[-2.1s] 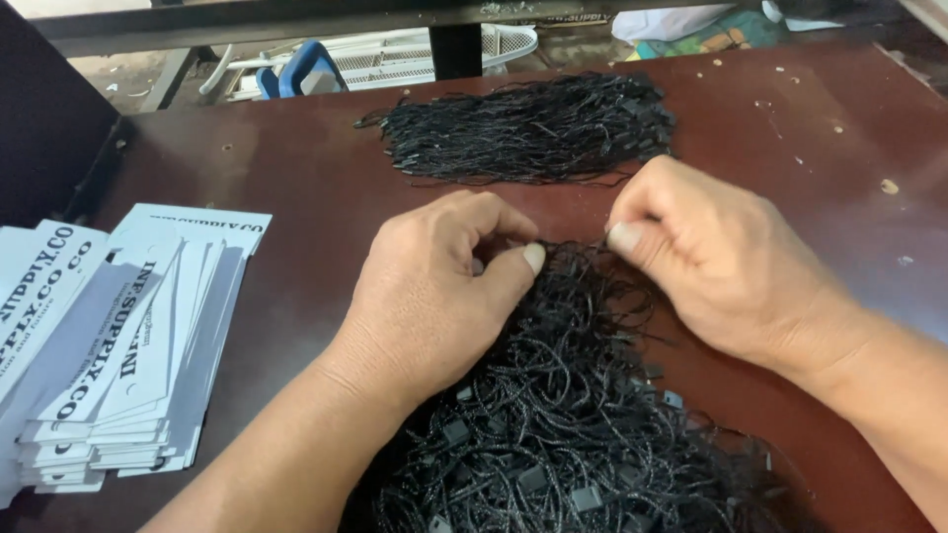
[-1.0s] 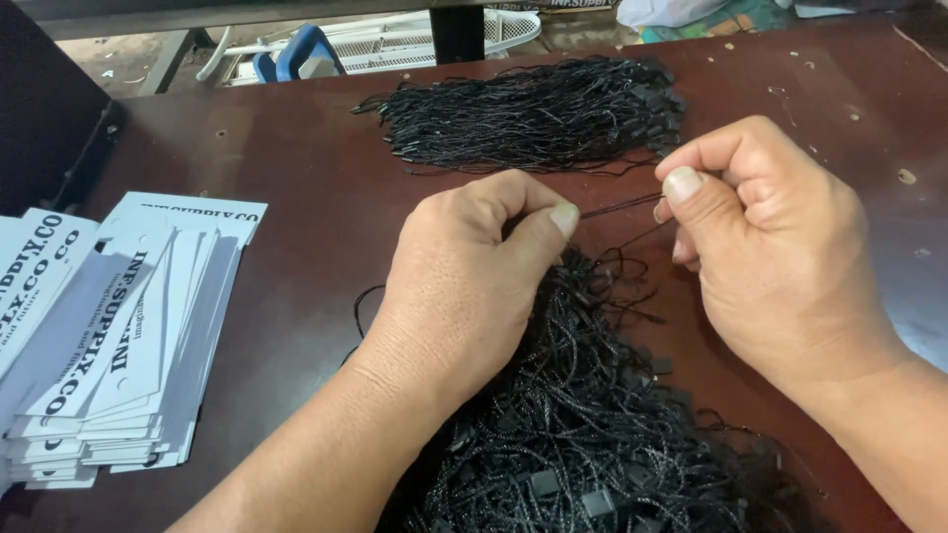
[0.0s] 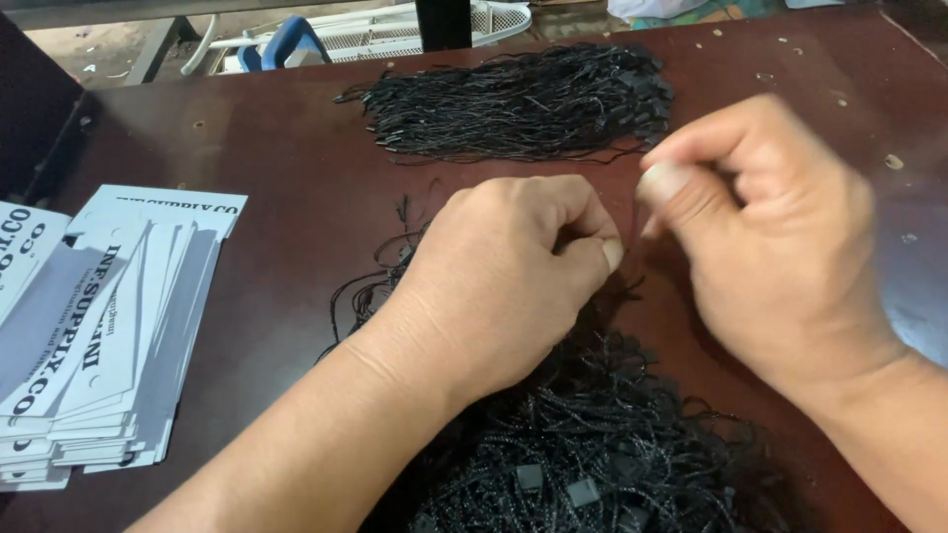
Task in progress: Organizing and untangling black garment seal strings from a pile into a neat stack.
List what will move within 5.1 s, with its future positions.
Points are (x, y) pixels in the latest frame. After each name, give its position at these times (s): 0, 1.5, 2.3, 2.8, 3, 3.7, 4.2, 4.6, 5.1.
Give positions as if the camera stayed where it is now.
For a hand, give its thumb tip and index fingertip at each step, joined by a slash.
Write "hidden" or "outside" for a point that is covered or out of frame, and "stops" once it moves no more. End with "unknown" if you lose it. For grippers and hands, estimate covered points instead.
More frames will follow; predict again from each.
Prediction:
black seal string: (633, 222) (625, 186) (645, 180) (663, 206) (677, 205) (724, 172) (649, 188) (631, 151) (649, 193)
left hand: (585, 248)/(602, 271) (530, 138)/(509, 192) (528, 151)/(514, 185) (566, 268)/(544, 281) (600, 299)/(578, 310) (549, 214)/(594, 179) (528, 259)/(545, 282) (494, 171)/(485, 203) (455, 290)/(502, 272)
right hand: (655, 167)/(661, 166) (750, 120)/(750, 117) (761, 124)/(757, 117) (805, 98)/(792, 100) (821, 108)/(812, 104) (809, 112)/(807, 110) (802, 117)/(798, 108) (790, 127)/(785, 116) (815, 114)/(817, 102)

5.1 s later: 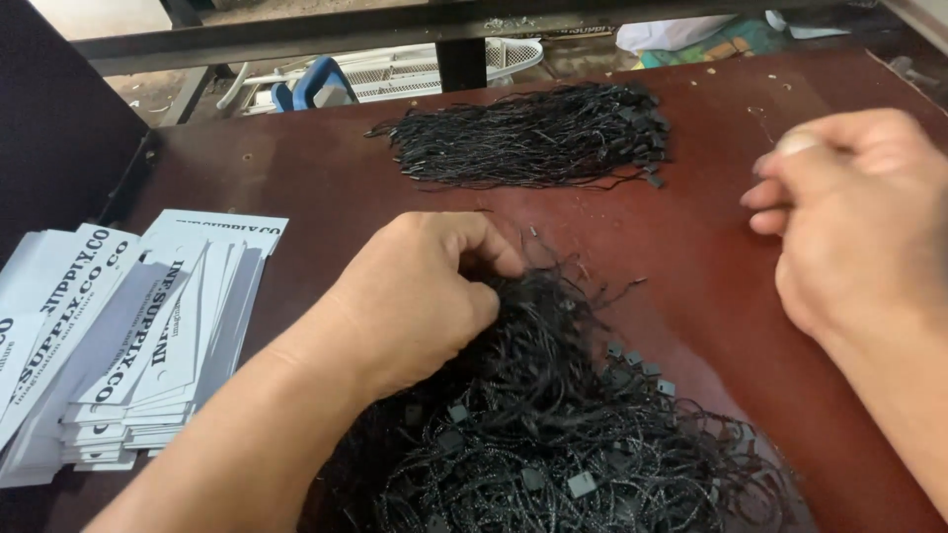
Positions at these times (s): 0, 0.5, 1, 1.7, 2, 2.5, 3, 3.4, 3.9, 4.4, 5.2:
black seal string: (644, 219) (643, 179) (611, 164) (554, 200) (556, 191) (553, 190) hidden hidden hidden hidden hidden
black seal string: hidden hidden hidden hidden hidden hidden (617, 308) (625, 303) (658, 240) (666, 237) (637, 224)
left hand: (472, 303)/(513, 289) (603, 209)/(596, 238) (521, 179)/(521, 191) (434, 202)/(437, 217) (448, 186)/(433, 203) (443, 170)/(425, 158) (536, 260)/(533, 270) (535, 249)/(530, 264) (630, 284)/(616, 320) (602, 320)/(631, 300) (655, 267)/(662, 238)
right hand: (793, 149)/(794, 139) (686, 143)/(695, 141) (721, 144)/(719, 151) (670, 183)/(673, 198) (667, 173)/(679, 178) (672, 198)/(667, 198) (646, 291)/(674, 309) (664, 290)/(667, 300) (692, 194)/(692, 194) (779, 137)/(781, 131) (638, 208)/(649, 209)

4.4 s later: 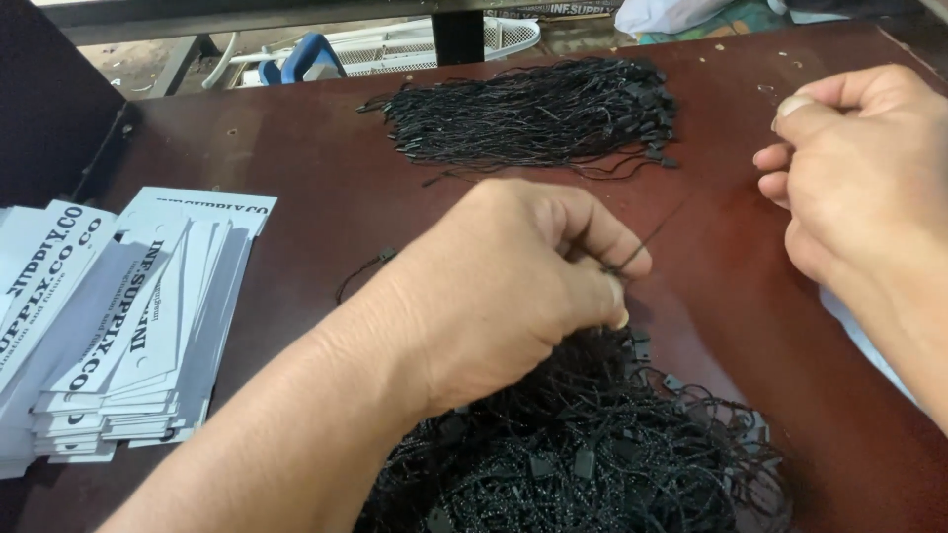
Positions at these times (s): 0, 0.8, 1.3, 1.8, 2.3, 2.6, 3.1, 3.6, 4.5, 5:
black seal string: (674, 215) (645, 200) (647, 162) (651, 166) (569, 176) (557, 196) (554, 170) (562, 168) (557, 178) (547, 170)
left hand: (610, 301)/(641, 280) (666, 245)/(670, 216) (645, 191)/(632, 180) (619, 243)/(603, 195) (420, 189)/(439, 206) (414, 206)/(435, 228) (415, 174)/(426, 192) (435, 175)/(433, 197) (410, 188)/(425, 190) (458, 168)/(458, 177)
right hand: (791, 111)/(794, 104) (646, 183)/(657, 185) (675, 171)/(674, 168) (689, 158)/(684, 175) (712, 148)/(702, 165) (679, 174)/(679, 190) (681, 153)/(673, 170) (698, 148)/(686, 160) (689, 153)/(686, 172) (644, 183)/(613, 166)

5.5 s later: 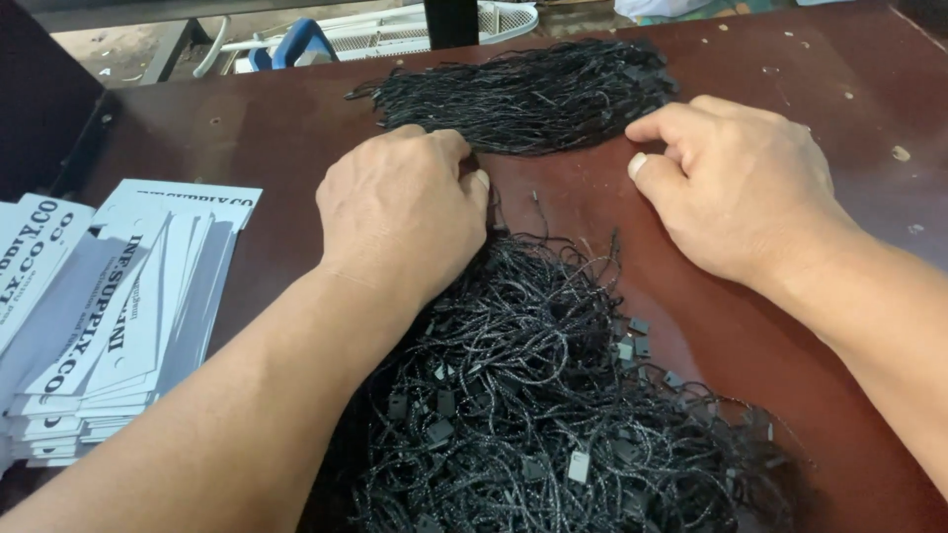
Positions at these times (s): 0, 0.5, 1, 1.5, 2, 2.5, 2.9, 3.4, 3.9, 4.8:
black seal string: hidden hidden (604, 303) (605, 296) (632, 243) (669, 168) (664, 116) (608, 85) (533, 37) (536, 63)
left hand: (470, 170)/(455, 191) (490, 142)/(494, 180) (521, 202)/(540, 221) (521, 211)/(540, 231) (546, 210)/(549, 236) (601, 202)/(566, 246) (716, 155)/(677, 139) (472, 108)/(504, 113) (394, 43)/(391, 64) (408, 87)/(410, 95)
right hand: (652, 157)/(636, 141) (625, 242)/(606, 228) (604, 321)/(605, 318) (613, 295)/(647, 311) (675, 199)/(675, 190) (790, 43)/(793, 42) (686, 41)/(706, 33) (745, 58)/(755, 51) (680, 27)/(681, 36) (656, 41)/(655, 39)

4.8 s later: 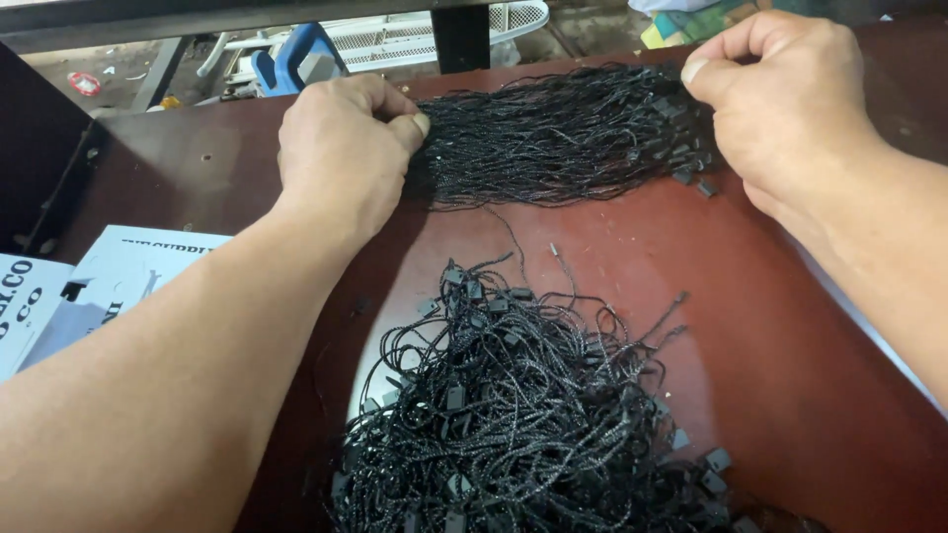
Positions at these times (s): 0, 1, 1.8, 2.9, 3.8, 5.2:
black seal string: hidden hidden (639, 370) (643, 365) (701, 258) (603, 254)
left hand: (415, 125)/(417, 132) (537, 280)/(556, 291) (534, 280)/(543, 285) (608, 328)/(598, 312) (765, 355)/(743, 336) (441, 254)/(437, 284)
right hand: (690, 72)/(689, 70) (664, 311)/(650, 321) (643, 383)/(675, 382) (662, 380)/(684, 384) (712, 188)/(731, 141) (770, 238)/(768, 254)

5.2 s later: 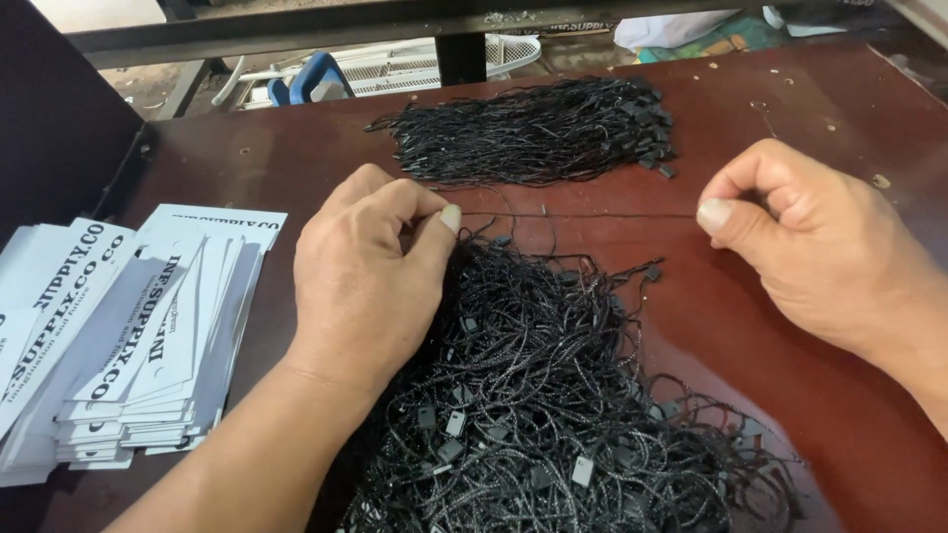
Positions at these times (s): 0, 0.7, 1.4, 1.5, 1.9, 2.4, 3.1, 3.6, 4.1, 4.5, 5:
black seal string: (578, 216) (546, 224) (555, 190) (555, 202) (562, 171) (540, 192) (591, 143) (561, 202) (549, 194) (549, 186) (550, 183)
black seal string: hidden hidden (648, 277) (652, 272) (662, 243) (651, 269) (694, 311) (725, 343) stops
left hand: (446, 212)/(441, 238) (443, 206)/(443, 233) (440, 187)/(446, 224) (437, 197)/(445, 227) (418, 168)/(420, 204) (380, 116)/(389, 138) (526, 85)/(526, 143) (424, 197)/(426, 223) (428, 198)/(434, 216) (433, 182)/(426, 194) (433, 175)/(424, 188)
right hand: (714, 205)/(715, 220) (666, 218)/(651, 203) (681, 186)/(665, 191) (687, 195)/(667, 204) (726, 166)/(706, 148) (712, 252)/(657, 234) (650, 199)/(616, 193) (704, 201)/(691, 222) (668, 195)/(670, 207) (663, 175)/(676, 188) (666, 161)/(677, 175)

